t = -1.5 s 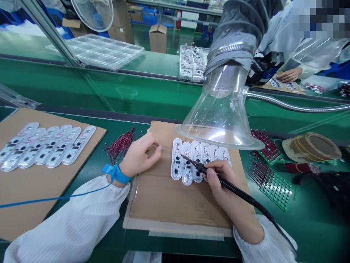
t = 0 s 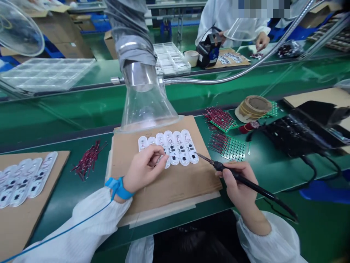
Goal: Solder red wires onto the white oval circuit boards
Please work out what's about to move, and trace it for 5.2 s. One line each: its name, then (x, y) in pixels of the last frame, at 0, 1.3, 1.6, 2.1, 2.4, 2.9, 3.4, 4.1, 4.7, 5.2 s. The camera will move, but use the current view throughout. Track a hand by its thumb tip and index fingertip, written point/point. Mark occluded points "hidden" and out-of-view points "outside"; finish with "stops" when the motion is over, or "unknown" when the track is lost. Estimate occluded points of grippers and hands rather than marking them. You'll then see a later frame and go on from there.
black soldering iron: (235, 175) (237, 179) (237, 179) (237, 178) (237, 178) (234, 178) (235, 178) (229, 180) (227, 180) (224, 179)
thin solder wire: (169, 156) (187, 159) (187, 160) (187, 160) (185, 160) (177, 162) stops
left hand: (165, 157)/(164, 159) (182, 158)/(182, 162) (181, 159)/(181, 163) (181, 160)/(181, 163) (179, 160)/(180, 163) (172, 162)/(173, 164) (171, 161)/(172, 163) (173, 161)/(173, 164) stops
right hand: (223, 167)/(225, 167) (224, 172)/(224, 171) (224, 173)/(224, 172) (223, 173)/(222, 172) (224, 173)/(224, 171) (223, 169)/(221, 172) (225, 169)/(223, 173) (217, 174)/(216, 174) (214, 175)/(214, 173) (212, 175)/(212, 173)

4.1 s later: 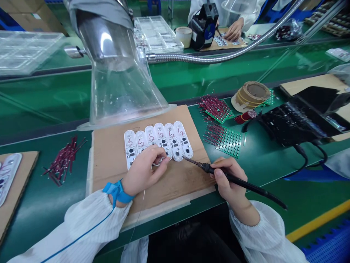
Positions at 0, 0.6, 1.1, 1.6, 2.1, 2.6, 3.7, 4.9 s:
black soldering iron: (225, 175) (223, 175) (220, 174) (220, 175) (214, 171) (211, 171) (207, 173) (202, 173)
thin solder wire: (170, 158) (171, 158) (171, 158) (170, 158) (156, 160) (160, 159) (157, 160) (146, 163)
left hand: (165, 157)/(165, 161) (166, 157)/(166, 161) (166, 157)/(166, 162) (164, 159)/(166, 164) (151, 160)/(151, 164) (154, 160)/(155, 163) (153, 160)/(154, 162) (143, 163)/(141, 167)
right hand: (213, 169)/(212, 169) (210, 169)/(209, 168) (207, 170)/(207, 168) (207, 170)/(207, 169) (202, 164)/(201, 164) (200, 165)/(198, 165) (195, 168)/(195, 165) (194, 167)/(191, 167)

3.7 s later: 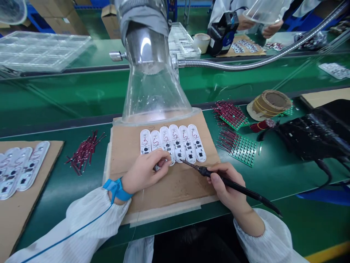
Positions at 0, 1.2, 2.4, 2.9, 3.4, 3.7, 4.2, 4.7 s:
black soldering iron: (221, 179) (217, 179) (213, 180) (213, 180) (211, 181) (211, 182) (210, 179) (205, 181)
thin solder wire: (172, 161) (161, 162) (162, 162) (161, 162) (160, 162) (160, 162) (143, 157) (151, 169)
left hand: (167, 161)/(169, 163) (159, 162)/(156, 166) (160, 161)/(157, 163) (158, 161)/(157, 163) (158, 161)/(156, 164) (157, 161)/(156, 164) (141, 157)/(143, 160) (148, 168)/(146, 169)
right hand: (209, 173)/(208, 170) (208, 172)/(205, 172) (201, 174)/(200, 172) (201, 174)/(200, 171) (198, 176)/(198, 172) (198, 177)/(198, 172) (201, 173)/(198, 172) (197, 174)/(194, 174)

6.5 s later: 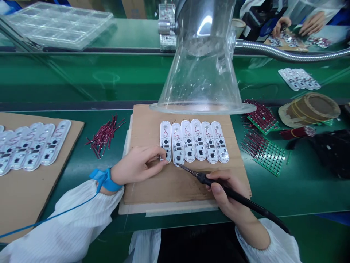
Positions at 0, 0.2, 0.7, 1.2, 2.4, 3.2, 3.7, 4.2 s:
black soldering iron: (223, 189) (228, 187) (214, 185) (212, 184) (206, 186) (257, 186) (273, 159) (280, 180)
thin solder wire: (169, 161) (160, 158) (159, 155) (158, 155) (156, 155) (130, 153) hidden hidden
brown cardboard sheet: (184, 161) (184, 161) (184, 161) (184, 161) (184, 161) (184, 167) (181, 132) (181, 158)
white oval circuit board: (166, 141) (166, 141) (166, 141) (166, 141) (166, 141) (166, 141) (158, 118) hidden
white oval circuit board: (177, 145) (177, 145) (177, 145) (177, 145) (177, 145) (177, 145) (171, 121) hidden
white oval circuit board: (188, 141) (188, 141) (188, 141) (188, 141) (188, 141) (188, 141) (182, 119) hidden
white oval circuit board: (199, 140) (199, 140) (199, 140) (199, 140) (199, 140) (199, 140) (194, 119) hidden
white oval circuit board: (209, 142) (209, 142) (209, 142) (209, 142) (209, 142) (209, 142) (205, 120) hidden
white oval circuit board: (220, 142) (220, 142) (220, 142) (220, 142) (220, 142) (220, 142) (218, 120) hidden
left hand: (164, 160)/(164, 161) (155, 157)/(155, 158) (152, 154)/(152, 157) (152, 154)/(151, 156) (151, 154)/(150, 157) (127, 153)/(128, 158) (129, 113)/(133, 125) (122, 141)/(125, 146)
right hand: (209, 183)/(208, 178) (216, 181)/(213, 177) (200, 177)/(199, 174) (198, 178)/(196, 174) (191, 185)/(191, 175) (243, 183)/(243, 182) (254, 147)/(257, 138) (259, 169)/(261, 162)

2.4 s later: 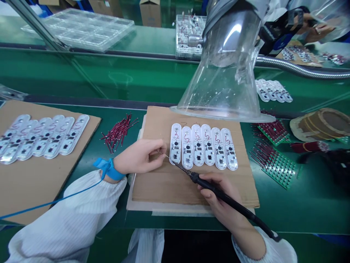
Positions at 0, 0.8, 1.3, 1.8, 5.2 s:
black soldering iron: (215, 191) (265, 198) (285, 171) (291, 193) hidden
thin solder wire: (167, 156) (139, 151) hidden hidden hidden
brown cardboard sheet: (193, 162) (191, 171) (193, 136) (190, 160) (208, 169)
white oval circuit board: (176, 144) (176, 144) (171, 121) hidden (93, 58)
white oval circuit board: (187, 148) (187, 148) (182, 124) hidden (104, 62)
white oval circuit board: (197, 145) (197, 145) (194, 123) hidden (115, 59)
white oval circuit board: (208, 145) (208, 145) (204, 124) hidden (126, 59)
white oval circuit board: (218, 148) (218, 148) (215, 127) hidden (138, 58)
white oval circuit board: (229, 149) (229, 149) (227, 128) hidden (149, 59)
left hand: (162, 154)/(161, 158) (137, 151)/(136, 156) (145, 113)/(145, 125) (135, 140)/(135, 144) unknown
right hand: (200, 189)/(200, 179) (250, 193)/(250, 192) (265, 157)/(269, 149) (269, 180)/(271, 173) (218, 120)/(225, 119)

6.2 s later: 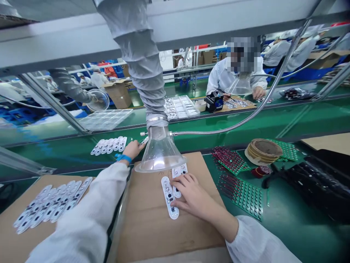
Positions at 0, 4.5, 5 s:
white oval circuit board: (184, 171) (184, 182) (184, 182)
white oval circuit board: (144, 142) (193, 179) (193, 179)

